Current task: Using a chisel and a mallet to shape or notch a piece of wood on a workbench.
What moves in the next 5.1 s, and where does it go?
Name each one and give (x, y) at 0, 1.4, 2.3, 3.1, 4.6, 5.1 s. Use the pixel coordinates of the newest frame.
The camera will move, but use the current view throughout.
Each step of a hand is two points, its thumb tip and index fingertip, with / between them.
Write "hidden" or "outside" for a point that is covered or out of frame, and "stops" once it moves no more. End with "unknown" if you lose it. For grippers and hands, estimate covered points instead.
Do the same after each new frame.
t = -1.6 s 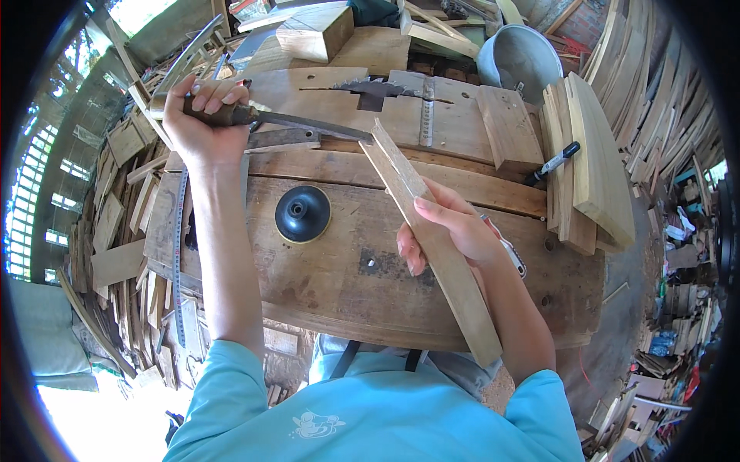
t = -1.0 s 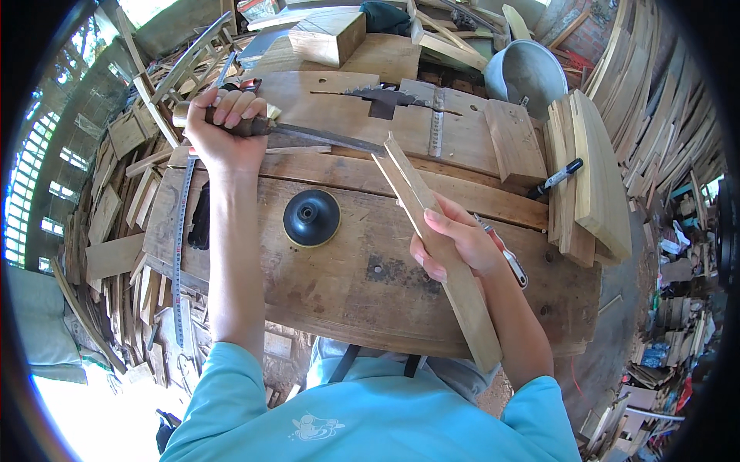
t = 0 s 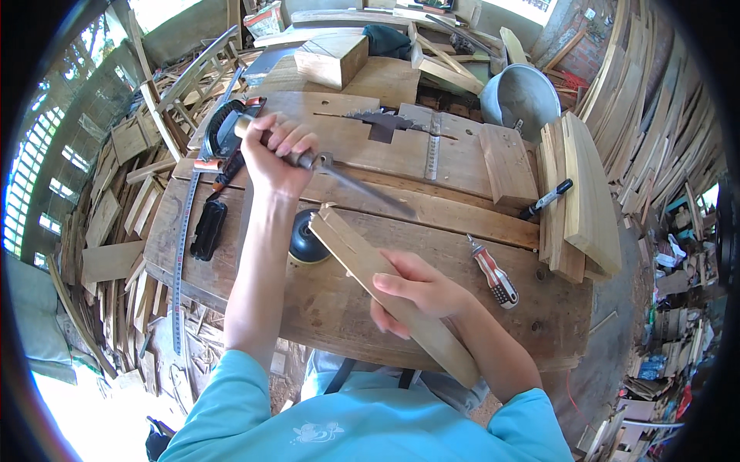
wooden-handled chisel: (321, 164) (358, 247) (358, 247) (358, 247) (345, 249) (348, 187)
long split wooden strip: (391, 295) (450, 272) (423, 255) (429, 258) (441, 245) (441, 243)
left hand: (271, 116)/(262, 140) (342, 272)/(369, 253) (388, 135)/(387, 162) (379, 151)/(367, 176) (274, 277)/(338, 269) (371, 206)/(353, 176)
right hand: (381, 276)/(356, 271) (435, 195)/(427, 195) (404, 125)/(373, 146) (376, 146)/(373, 174) (463, 179)/(467, 181) (416, 268)/(430, 225)

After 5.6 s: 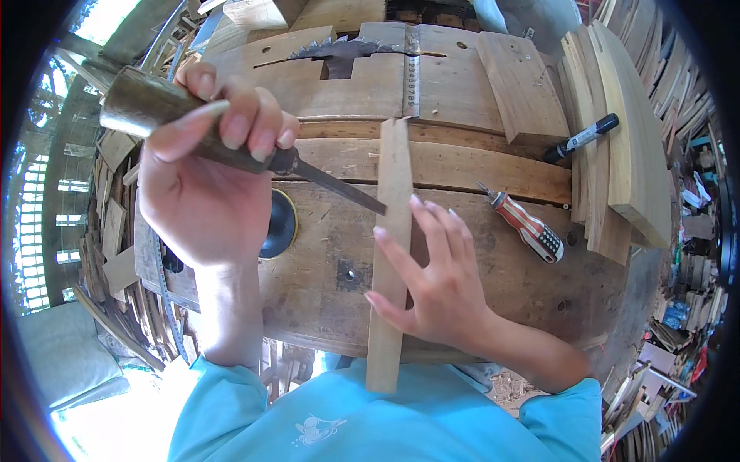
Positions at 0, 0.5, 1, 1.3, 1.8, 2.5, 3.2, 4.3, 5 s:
wooden-handled chisel: (257, 152) (274, 111) (275, 115) (278, 110) (280, 110) (303, 99) (280, 32) (340, 25) outside
long split wooden strip: (392, 252) (388, 249) (385, 246) (386, 246) (387, 250) (388, 255) (387, 277) stops
thick rectangular wooden block: (523, 90) (523, 90) (523, 90) (523, 90) (523, 90) (523, 90) (517, 76) hidden hidden
left hand: (179, 117)/(203, 78) (209, 38)/(221, 80) (206, 32)/(223, 71) (201, 37)/(216, 75) (203, 40)/(218, 75) (267, 20)/(270, 58) (358, 13)/(357, 48) (428, 19)/(406, 26) (422, 10)/(396, 27)

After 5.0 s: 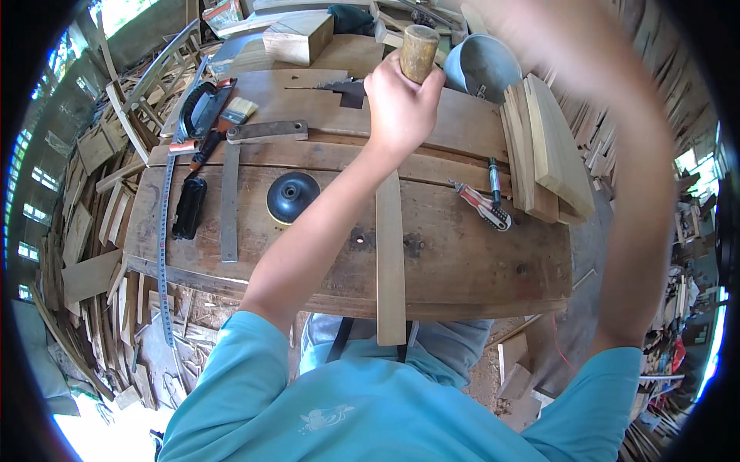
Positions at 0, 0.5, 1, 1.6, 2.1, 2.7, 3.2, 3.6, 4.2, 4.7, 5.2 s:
wooden-handled chisel: (417, 60) (395, 75) (371, 82) (389, 94) (378, 86) (350, 113) (352, 86) (340, 90) (354, 92) (320, 138) (332, 144)
thick rectangular wooden block: (480, 16) (358, 30) (391, 29) (381, 31) (459, 141) (409, 140) (405, 140) (403, 140) stops
left hand: (424, 71)/(410, 77) (411, 73)/(399, 83) (404, 73)/(391, 77) (417, 83)/(405, 74) (408, 87)/(399, 100) (385, 91)/(378, 103) (384, 67)/(379, 87) (347, 44)/(337, 52) (361, 45)/(353, 53) (308, 74)/(303, 110) (316, 90)/(314, 118)
right hand: outside (391, 30)/outside (401, 42)/(374, 3) (423, 77)/(388, 30) (460, 171)/(465, 133) (397, 166)/(398, 134) (370, 192)/(394, 133) (373, 192)/(396, 135) (374, 192)/(395, 135) (385, 177)/(396, 133) (389, 176)/(392, 134)

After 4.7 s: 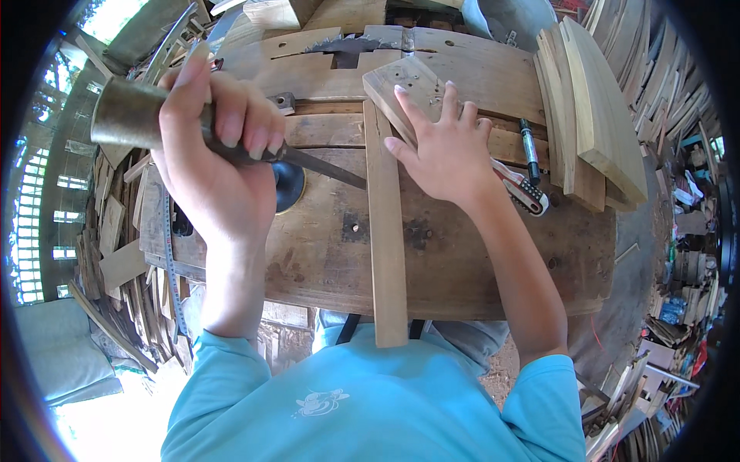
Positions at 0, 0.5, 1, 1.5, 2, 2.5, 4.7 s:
wooden-handled chisel: (237, 139) (280, 131) (291, 127) (286, 127) (289, 131) (302, 129) (371, 31)
long split wooden strip: (386, 224) (400, 222) (401, 220) (400, 220) (399, 219) (399, 222) (401, 225)
left hand: (194, 63)/(207, 109) (239, 67)/(252, 100) (239, 62)/(257, 105) (223, 69)/(237, 98) (236, 72)/(245, 108) (259, 64)/(266, 108) (437, 38)/(431, 42)

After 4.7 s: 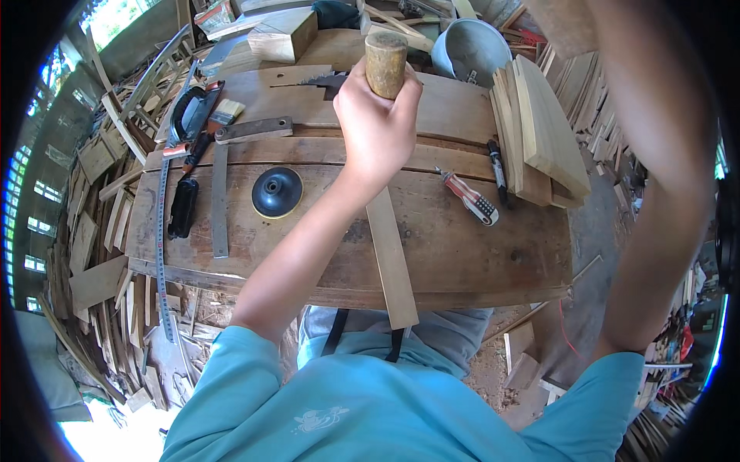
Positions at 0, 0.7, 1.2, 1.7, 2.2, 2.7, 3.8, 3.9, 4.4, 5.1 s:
wooden-handled chisel: (386, 69) (389, 67) (379, 70) (375, 80) (365, 91) (338, 172) (304, 143) (297, 138) (297, 130) (292, 157)
thick rectangular wooden block: (563, 25) (506, 11) (472, 7) (433, 34) (451, 84) (443, 109) (447, 120) stops
left hand: (430, 78)/(425, 81) (417, 70)/(408, 87) (413, 73)/(401, 91) (410, 78)/(400, 82) (404, 87)/(397, 105) (379, 144)/(354, 150) (284, 103)/(284, 121) (275, 95)/(276, 118) (278, 86)/(276, 102) (260, 124)/(261, 135)

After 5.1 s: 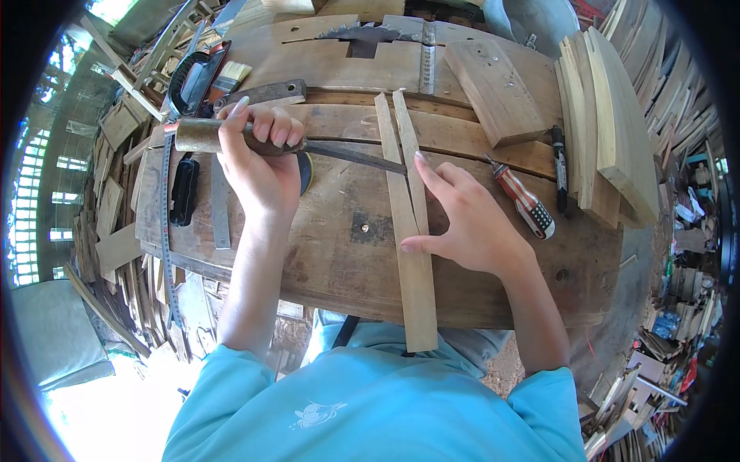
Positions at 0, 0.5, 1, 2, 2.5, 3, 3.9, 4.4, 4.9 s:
wooden-handled chisel: (287, 143) (282, 159) (301, 166) (387, 234) (313, 65) (290, 112) (283, 156) (286, 155) (280, 169)
long split wooden strip: (412, 219) (413, 220) (410, 224) (397, 216) (399, 209) (388, 205) stops
left hand: (240, 106)/(244, 119) (238, 126)/(245, 141) (359, 99)/(334, 111) (378, 201)/(387, 213) outside/(280, 9) (233, 37)/(236, 63) (200, 94)/(221, 113) (201, 89)/(224, 112) (193, 115)/(217, 138)
right hand: (407, 246)/(423, 157) (410, 245)/(426, 155) (404, 245)/(422, 157) (396, 233)/(406, 157) (393, 212)/(402, 158) (377, 222)/(394, 155) stops

